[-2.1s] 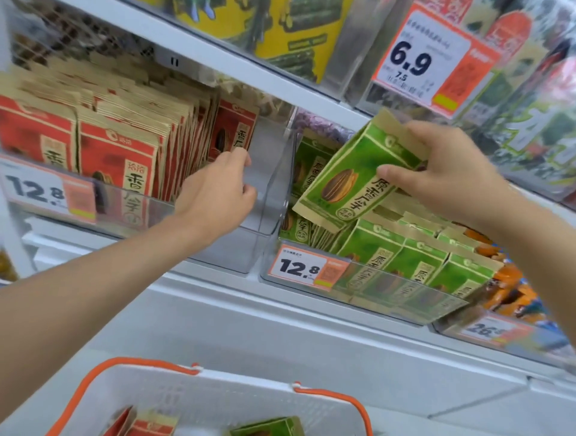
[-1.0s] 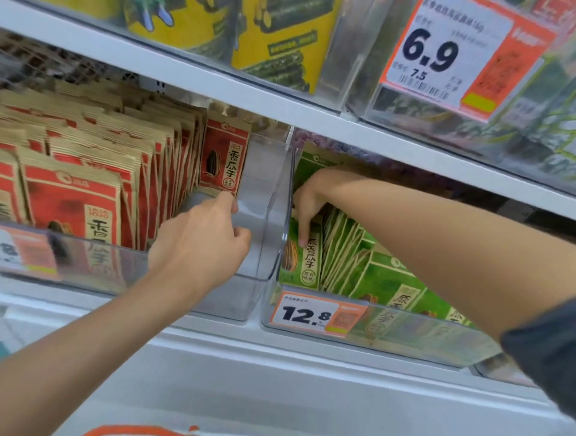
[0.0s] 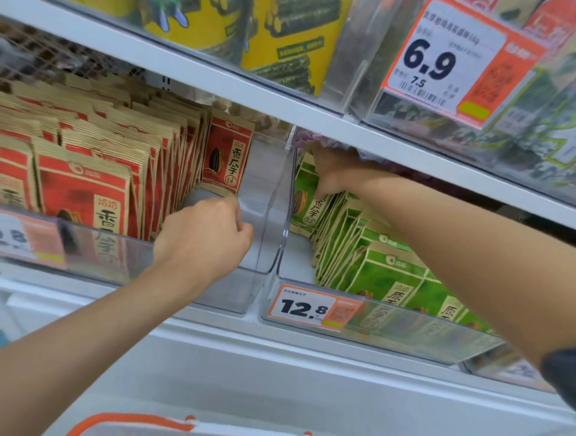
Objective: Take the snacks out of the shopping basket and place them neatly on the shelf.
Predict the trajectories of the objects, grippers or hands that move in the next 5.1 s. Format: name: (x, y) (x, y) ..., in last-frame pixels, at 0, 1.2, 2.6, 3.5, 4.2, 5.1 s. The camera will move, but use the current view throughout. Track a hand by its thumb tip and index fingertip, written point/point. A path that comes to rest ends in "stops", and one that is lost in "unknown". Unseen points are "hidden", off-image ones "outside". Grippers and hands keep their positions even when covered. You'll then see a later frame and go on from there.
green sunflower seed packet: (311, 196) (321, 239) (321, 239) (321, 239) hidden hidden
green sunflower seed packet: outside outside outside (360, 204) (311, 206) (313, 227)
left hand: (240, 219)/(237, 221) (258, 260)/(258, 252) outside/(256, 432) (341, 205)/(345, 193) (309, 172)/(306, 152) (303, 281)/(303, 284)
right hand: (315, 199)/(311, 155) (350, 229)/(336, 225) outside (391, 207)/(385, 191) (330, 192)/(332, 185) (325, 290)/(314, 273)

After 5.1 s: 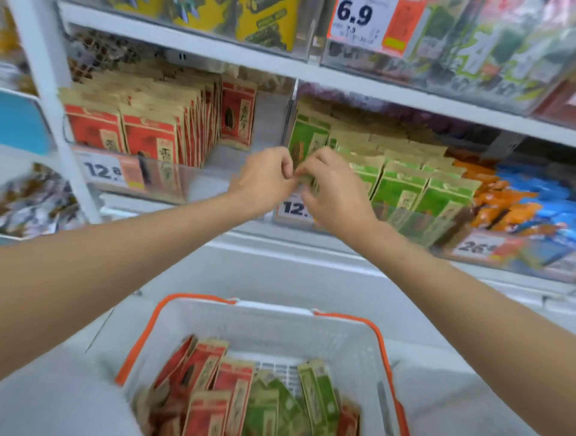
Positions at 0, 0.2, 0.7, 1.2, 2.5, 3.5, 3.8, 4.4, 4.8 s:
green sunflower seed packet: (319, 396) (319, 396) (319, 396) (299, 372) (320, 168) (306, 141) (305, 152) (304, 159) (304, 159)
left hand: (291, 181)/(289, 178) (277, 272)/(275, 269) (245, 371)/(248, 356) (240, 366)/(245, 349) (306, 167)/(307, 145) (301, 115)/(291, 106) (296, 123)/(297, 117) (288, 131)/(288, 128) (286, 243)/(287, 244)
right hand: (307, 186)/(299, 176) (293, 270)/(286, 259) (323, 419)/(329, 406) (295, 382)/(307, 366) (329, 175)/(340, 132) (321, 125)/(319, 106) (326, 122)/(323, 119) (318, 120)/(313, 111) (298, 237)/(291, 230)

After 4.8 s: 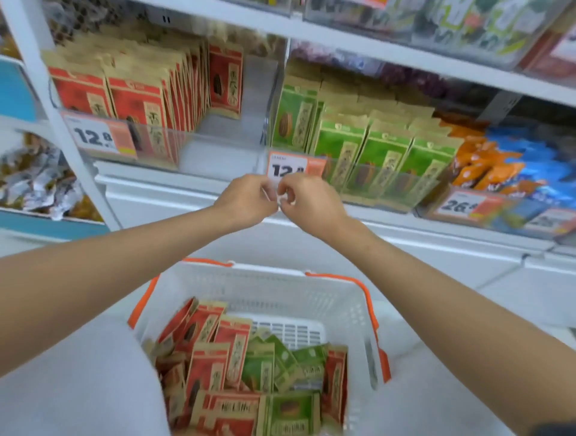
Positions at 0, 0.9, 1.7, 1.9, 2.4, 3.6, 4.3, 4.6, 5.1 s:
green sunflower seed packet: (279, 353) (279, 353) (268, 294) (272, 266) (274, 240) (291, 124) (290, 139) stops
left hand: (275, 204)/(275, 204) (251, 305)/(255, 301) (271, 323)/(283, 269) (277, 267)/(277, 244) (273, 222)/(279, 219) (283, 86)/(286, 77) (277, 116)/(271, 117) (265, 231)/(264, 230) (250, 316)/(250, 315)
right hand: (287, 198)/(280, 192) (295, 371)/(297, 372) (288, 272)/(284, 273) (298, 228)/(295, 241) (290, 236)/(293, 221) (304, 102)/(305, 90) (295, 106)/(292, 99) (286, 228)/(281, 222) (290, 368)/(286, 361)

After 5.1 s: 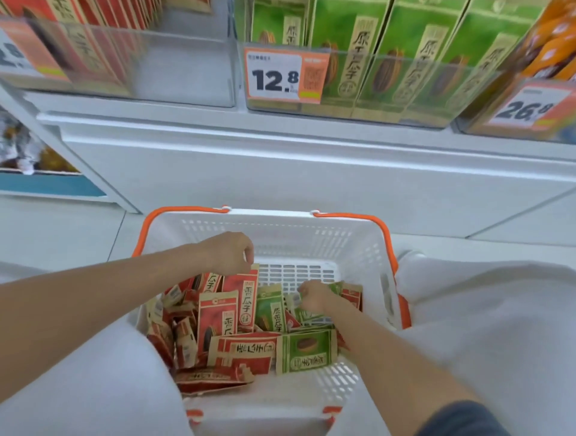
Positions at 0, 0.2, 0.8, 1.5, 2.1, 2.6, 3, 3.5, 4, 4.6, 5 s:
green sunflower seed packet: (270, 308) (269, 309) (274, 231) outside (275, 16) (283, 27) (285, 26) (286, 10) (282, 9) (274, 17) (274, 17)
left hand: (252, 265)/(252, 263) (247, 265)/(248, 262) (258, 228)/(248, 200) outside (182, 22)/(183, 57) (181, 18)/(183, 50) (180, 19)/(183, 50) (179, 19)/(184, 50) (182, 21)/(186, 52) (263, 173)/(259, 179) (262, 257)/(261, 260)
right hand: (303, 307)/(298, 300) (272, 311)/(283, 287) (294, 214)/(295, 217) outside (277, 25)/outside (271, 43)/outside (267, 31)/outside (285, 15)/outside outside (305, 159)/(299, 153) (331, 294)/(323, 279)

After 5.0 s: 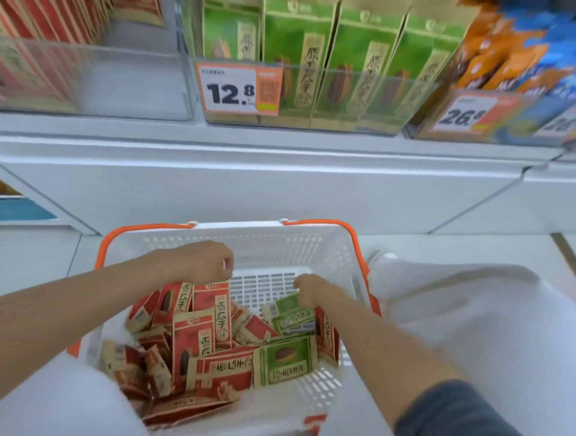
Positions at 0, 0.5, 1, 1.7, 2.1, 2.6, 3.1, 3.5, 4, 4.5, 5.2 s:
green sunflower seed packet: (289, 315) (283, 313) (252, 262) (189, 155) (206, 135) outside outside (224, 22) (217, 9) (222, 12) (231, 24)
left hand: (232, 271)/(231, 274) (220, 277)/(218, 277) (240, 259)/(248, 224) (223, 130)/(236, 181) (228, 130)/(247, 156) (157, 54)/(158, 21) (174, 92)/(157, 62) (179, 100)/(158, 67) (183, 110)/(157, 67) (184, 113)/(158, 68) (230, 201)/(233, 196)
right hand: (306, 300)/(297, 287) (302, 309)/(297, 292) (262, 260)/(266, 244) (268, 128)/(245, 90) (262, 111)/(264, 102) outside (228, 11)/outside (232, 44)/outside (225, 29)/outside (237, 40)/outside (272, 176)/(266, 171)

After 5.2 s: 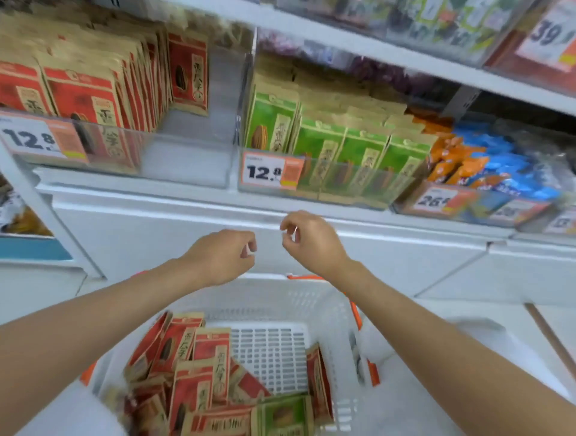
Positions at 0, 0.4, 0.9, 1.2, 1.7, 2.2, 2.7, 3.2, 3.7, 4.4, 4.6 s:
green sunflower seed packet: (284, 415) (284, 415) (290, 417) (268, 327) (261, 178) (281, 73) (268, 124) (268, 132) stops
left hand: (252, 254)/(253, 250) (240, 329)/(236, 324) (240, 331)/(237, 327) (257, 311)/(258, 283) (240, 197)/(235, 190) (213, 179)/(207, 126) (224, 194)/(204, 131) (219, 197)/(221, 150) (236, 329)/(238, 322) (233, 319)/(233, 314) (236, 316)/(237, 308)
right hand: (288, 236)/(283, 232) (301, 387)/(291, 374) (303, 416)/(299, 396) (277, 318)/(287, 311) (280, 171)/(286, 167) (290, 58)/(304, 56) (274, 114)/(275, 94) (282, 145)/(268, 132) (300, 366)/(294, 359) (302, 408)/(296, 400) (295, 401)/(293, 386)

